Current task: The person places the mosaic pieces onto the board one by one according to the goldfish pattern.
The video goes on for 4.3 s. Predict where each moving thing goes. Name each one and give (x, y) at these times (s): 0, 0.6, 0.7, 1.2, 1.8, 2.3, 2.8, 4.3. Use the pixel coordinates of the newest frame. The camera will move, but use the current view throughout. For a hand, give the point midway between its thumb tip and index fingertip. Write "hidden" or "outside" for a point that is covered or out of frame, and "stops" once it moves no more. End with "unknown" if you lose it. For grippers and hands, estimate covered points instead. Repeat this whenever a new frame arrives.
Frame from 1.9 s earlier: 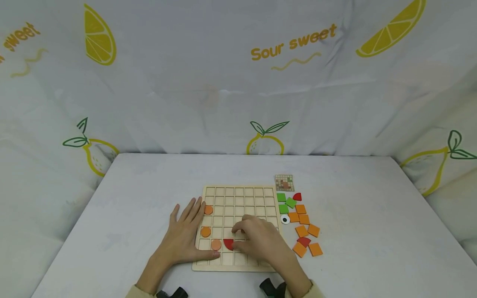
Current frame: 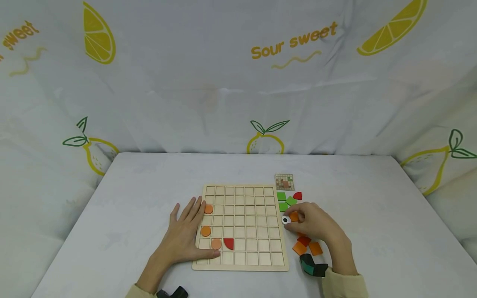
white round eye piece: (286, 219) (276, 214) (272, 215) (249, 211) (228, 225) (226, 231) stops
right hand: (290, 224) (281, 220) (276, 220) (252, 217) (230, 230) (231, 234) (231, 234) (233, 227)

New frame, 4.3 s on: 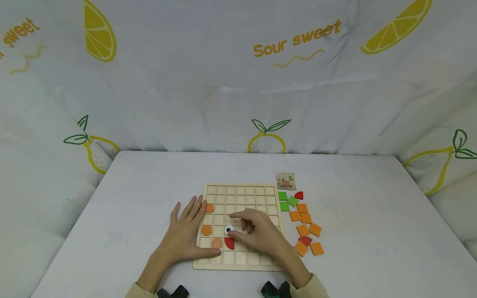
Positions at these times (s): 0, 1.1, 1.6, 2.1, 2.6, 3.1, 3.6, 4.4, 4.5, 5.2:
orange square tile: (301, 248) (301, 248) (301, 248) (298, 252) (296, 251) (287, 243) (261, 230) (228, 222) stops
right hand: (234, 227) (295, 236) (306, 253) (298, 257) (295, 257) (286, 247) (261, 234) (228, 225) (227, 224) (228, 220)

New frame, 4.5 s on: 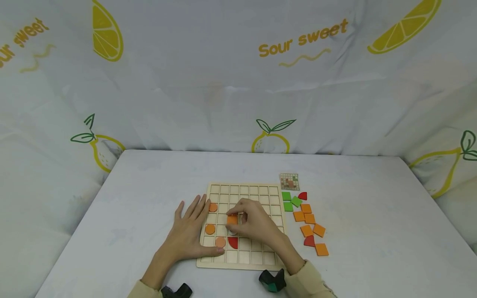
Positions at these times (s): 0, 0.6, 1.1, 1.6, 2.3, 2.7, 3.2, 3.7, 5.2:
red quarter-circle tile: (309, 241) (309, 241) (309, 241) (309, 241) (309, 241) (309, 241) (309, 241) (309, 241) (295, 241)
right hand: (231, 223) (232, 219) (233, 220) (234, 220) (261, 227) (289, 236) (309, 245) (311, 246) (301, 247)

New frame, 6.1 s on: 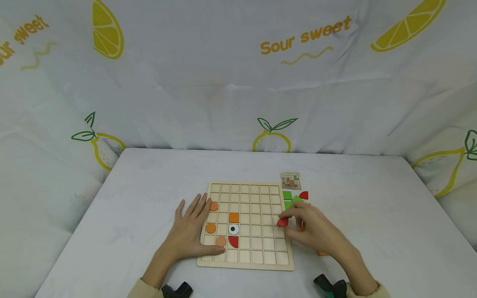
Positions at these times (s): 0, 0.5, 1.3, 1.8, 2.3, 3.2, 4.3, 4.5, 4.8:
red quarter-circle tile: (282, 223) (260, 207) (233, 205) stops
right hand: (288, 227) (266, 212) (238, 208) (240, 210) (242, 208) (284, 196) (303, 218) stops

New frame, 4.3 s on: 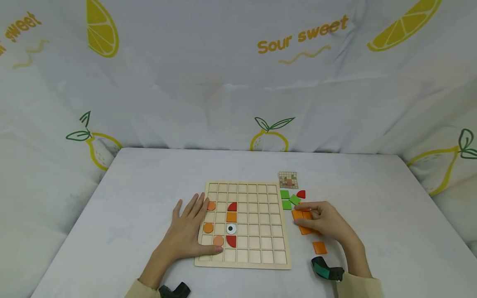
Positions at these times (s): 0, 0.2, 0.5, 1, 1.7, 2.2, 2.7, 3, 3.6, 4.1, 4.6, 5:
orange square tile: (297, 214) (297, 214) (297, 214) (297, 211) (280, 209) (264, 205) (247, 212) (244, 215) stops
right hand: (300, 217) (301, 217) (301, 217) (301, 214) (284, 213) (268, 209) (250, 215) (246, 218) stops

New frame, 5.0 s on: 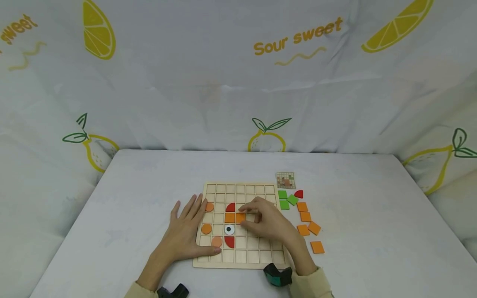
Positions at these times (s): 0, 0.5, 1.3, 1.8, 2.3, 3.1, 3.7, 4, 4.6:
orange square tile: (303, 230) (303, 230) (303, 230) (303, 230) (302, 231) (303, 231) (298, 223) (293, 221) (271, 217)
right hand: (247, 220) (273, 216) (300, 227) (302, 234) (303, 236) (303, 237) (300, 227) (296, 224) (274, 220)

